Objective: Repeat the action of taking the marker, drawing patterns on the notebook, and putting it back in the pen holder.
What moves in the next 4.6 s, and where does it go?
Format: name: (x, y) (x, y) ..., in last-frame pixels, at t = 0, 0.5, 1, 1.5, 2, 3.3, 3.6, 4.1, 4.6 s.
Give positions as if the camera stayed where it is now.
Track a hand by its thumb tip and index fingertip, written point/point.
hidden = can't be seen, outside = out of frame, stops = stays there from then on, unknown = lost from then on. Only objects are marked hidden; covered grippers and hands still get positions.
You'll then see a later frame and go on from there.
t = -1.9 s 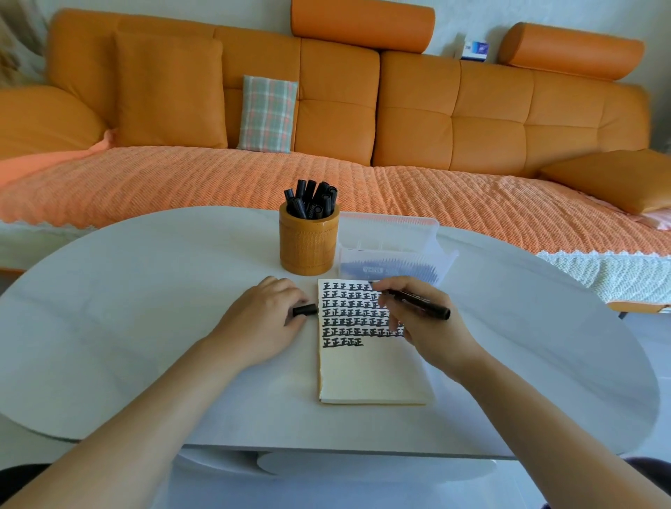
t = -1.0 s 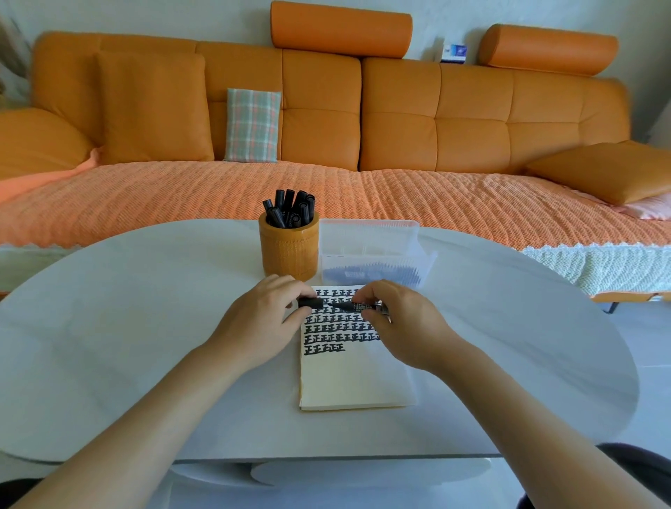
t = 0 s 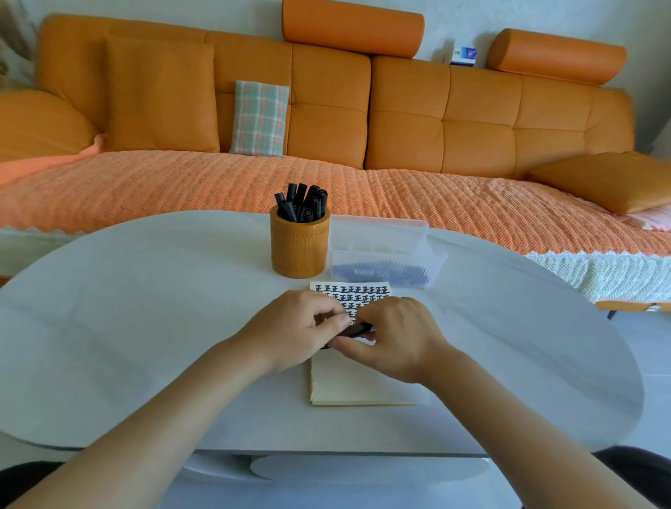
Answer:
black marker: (360, 329) (362, 301) (333, 191) (310, 197) hidden hidden hidden hidden hidden
black marker: hidden hidden hidden hidden hidden (356, 235) (363, 256) (374, 279) (372, 295)
black marker cap: hidden hidden hidden hidden hidden hidden hidden (337, 283) (349, 292)
left hand: (346, 313)/(341, 327) (308, 303)/(312, 287) (289, 240)/(259, 206) (295, 244)/(270, 211) (284, 246)/(269, 226) (305, 275)/(305, 276) (327, 276)/(328, 269) (343, 290)/(347, 278) (355, 302)/(357, 283)
right hand: (334, 335)/(379, 341) (336, 296)/(373, 313) (340, 163)/(331, 155) (309, 186)/(308, 165) (355, 214)/(339, 209) (365, 226)/(357, 231) (366, 250)/(356, 250) (378, 283)/(378, 279) (361, 294)/(361, 300)

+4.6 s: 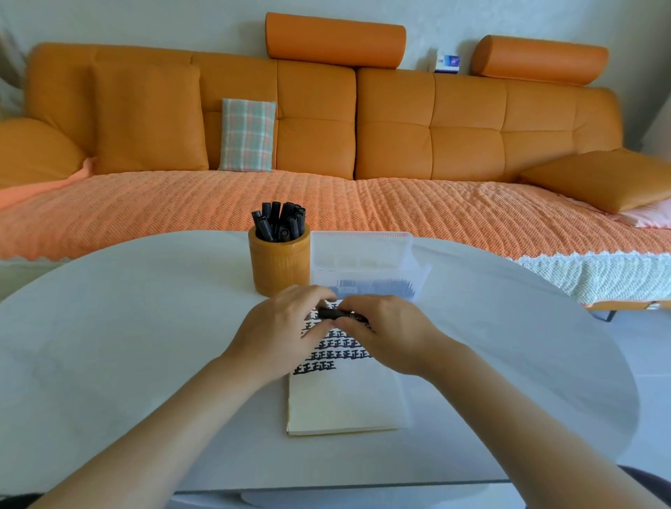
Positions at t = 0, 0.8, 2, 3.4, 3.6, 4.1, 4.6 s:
black marker: (350, 315) (343, 320) (385, 343) (386, 355) (386, 357) (395, 347) (369, 325)
black marker cap: (327, 313) (326, 319) (277, 331) (277, 333) (277, 332) (276, 332) (295, 311)
left hand: (333, 323)/(335, 303) (329, 326)/(333, 315) (278, 332)/(275, 327) (277, 331)/(276, 329) (278, 331)/(276, 329) (277, 330)/(275, 328) (293, 318)/(297, 307)
right hand: (339, 315)/(341, 320) (337, 321)/(336, 320) (346, 350)/(357, 354) (351, 360)/(365, 364) (349, 363)/(364, 367) (354, 351)/(367, 355) (377, 308)/(345, 309)

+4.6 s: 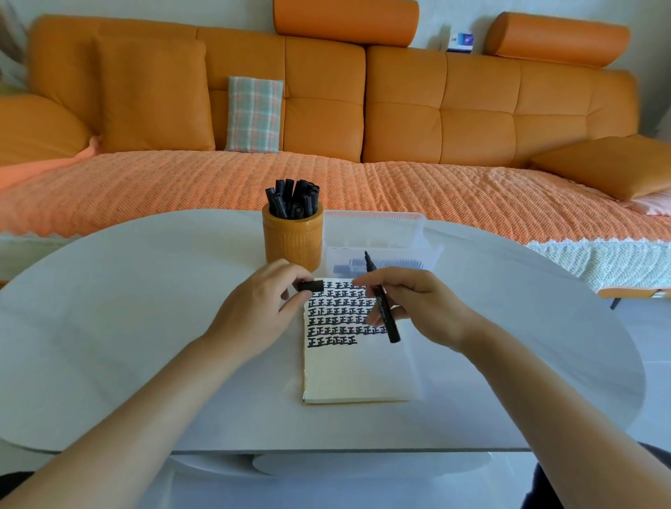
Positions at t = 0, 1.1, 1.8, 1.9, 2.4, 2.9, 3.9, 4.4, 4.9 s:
black marker: (383, 300) (359, 307) (366, 321) (365, 314) (336, 205) (293, 180) hidden hidden hidden
black marker cap: (310, 285) (342, 307) hidden hidden hidden hidden hidden hidden hidden
left hand: (308, 292)/(312, 282) (341, 309)/(341, 306) (297, 299)/(298, 284) (298, 298)/(299, 284) (278, 233)/(257, 208) (290, 217)/(272, 184) (321, 194)/(304, 162) (308, 185)/(306, 176) (312, 205)/(311, 175)
right hand: (390, 284)/(360, 285) (371, 304)/(353, 303) (344, 317)/(384, 329) (338, 311)/(374, 326) (332, 180)/(327, 166) (296, 170)/(296, 152) (334, 198)/(324, 185) (307, 205)/(300, 189) (357, 248)/(348, 252)

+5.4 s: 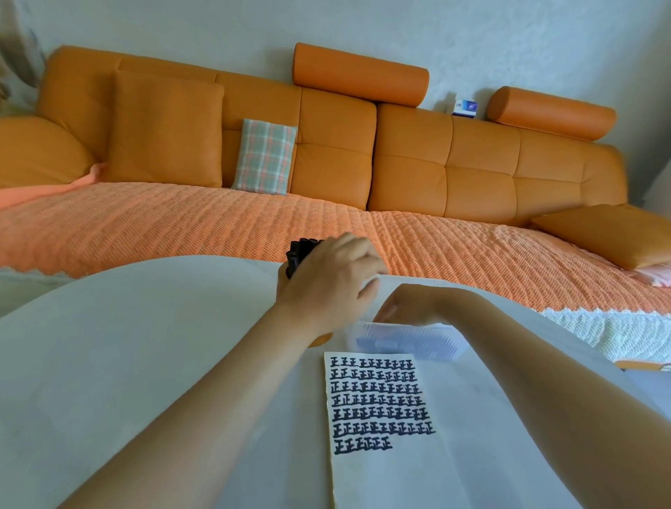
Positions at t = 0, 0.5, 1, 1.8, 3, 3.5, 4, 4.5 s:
black marker: hidden hidden (429, 302) (422, 401) (394, 398) (395, 402) (420, 406) (466, 426)
black marker cap: hidden hidden (411, 328) (390, 395) (379, 396) (379, 400) (357, 382) (314, 381)
left hand: (375, 275)/(381, 272) (378, 327)/(383, 321) (417, 325)/(410, 293) (388, 400)/(394, 384) (385, 405)/(386, 390) (386, 406)/(389, 394) (354, 389)/(357, 375) (318, 389)/(314, 382)
right hand: (374, 322)/(373, 330) (387, 280)/(376, 280) (452, 264)/(448, 259) (411, 400)/(419, 406) (396, 400)/(397, 404) (395, 401)/(395, 402) (439, 404)/(420, 387) (428, 421)/(423, 402)

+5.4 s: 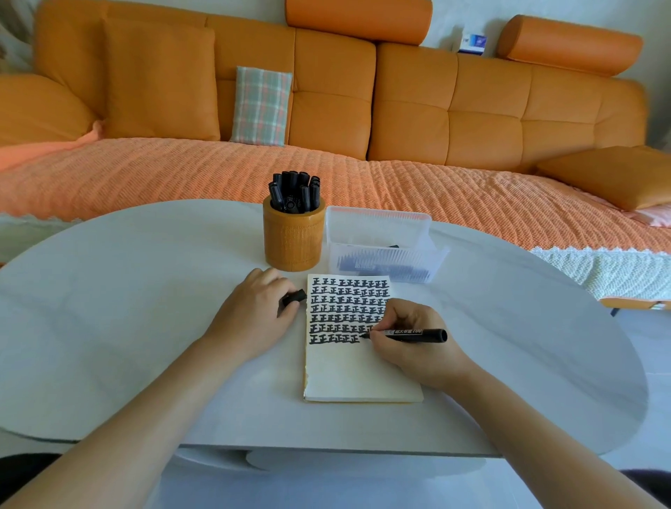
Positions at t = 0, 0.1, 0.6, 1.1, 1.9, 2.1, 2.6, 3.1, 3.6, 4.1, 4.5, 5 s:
black marker: (409, 336) (409, 335) (412, 335) (410, 339) (402, 296) (384, 280) (375, 295) (371, 311) (371, 314) (339, 184) (295, 170) hidden
black marker cap: (294, 298) (293, 298) (294, 298) (293, 298) (332, 289) (335, 285) (339, 293) hidden hidden hidden hidden hidden
left hand: (296, 298)/(294, 296) (296, 298)/(294, 296) (297, 297)/(295, 295) (295, 298)/(294, 295) (331, 295)/(338, 281) (335, 294)/(341, 280) (341, 300)/(345, 286) (360, 306)/(356, 325) (292, 282)/(297, 277) (296, 280)/(295, 275) (277, 217)/(247, 186) (285, 225)/(264, 189)
right hand: (375, 336)/(387, 340) (377, 335)/(389, 339) (376, 337)/(390, 341) (373, 340)/(385, 345) (403, 279)/(384, 282) (391, 285)/(379, 271) (385, 295)/(370, 287) (355, 325)/(380, 321) (350, 310)/(383, 322) (336, 163)/(333, 153) (300, 161)/(298, 131) (296, 180)/(289, 164)

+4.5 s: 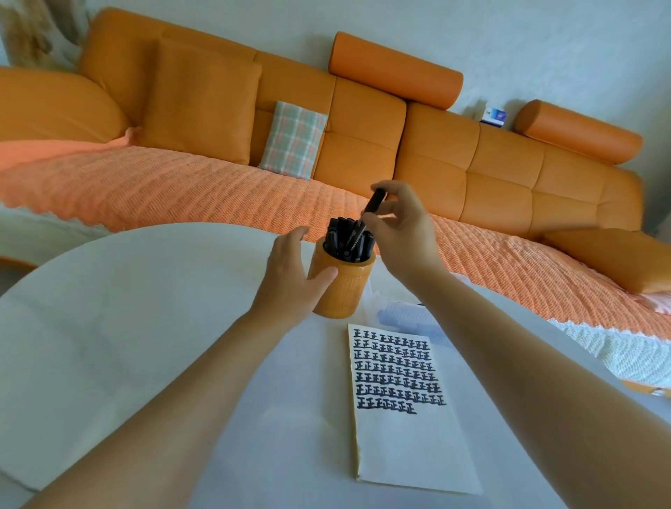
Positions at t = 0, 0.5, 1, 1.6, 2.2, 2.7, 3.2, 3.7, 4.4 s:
black marker: hidden hidden hidden (392, 295) (435, 304) (429, 335) (433, 356) (425, 359) (458, 353)
black marker cap: hidden hidden hidden hidden (424, 337) (401, 334) (415, 351) (409, 356) (358, 335)
left hand: (334, 264)/(307, 227) (340, 272)/(322, 233) (337, 289)/(323, 260) (383, 319)/(396, 285) (396, 322)/(404, 296) (405, 343)/(406, 332) (418, 363)/(422, 348) (414, 362)/(421, 353) (359, 341)/(356, 336)
right hand: (371, 214)/(375, 187) (357, 229)/(350, 212) (411, 270)/(395, 276) (403, 297)/(395, 295) (431, 313)/(433, 309) (444, 335)/(442, 336) (428, 357)/(434, 370) (425, 358)/(426, 368) (458, 357)/(449, 353)

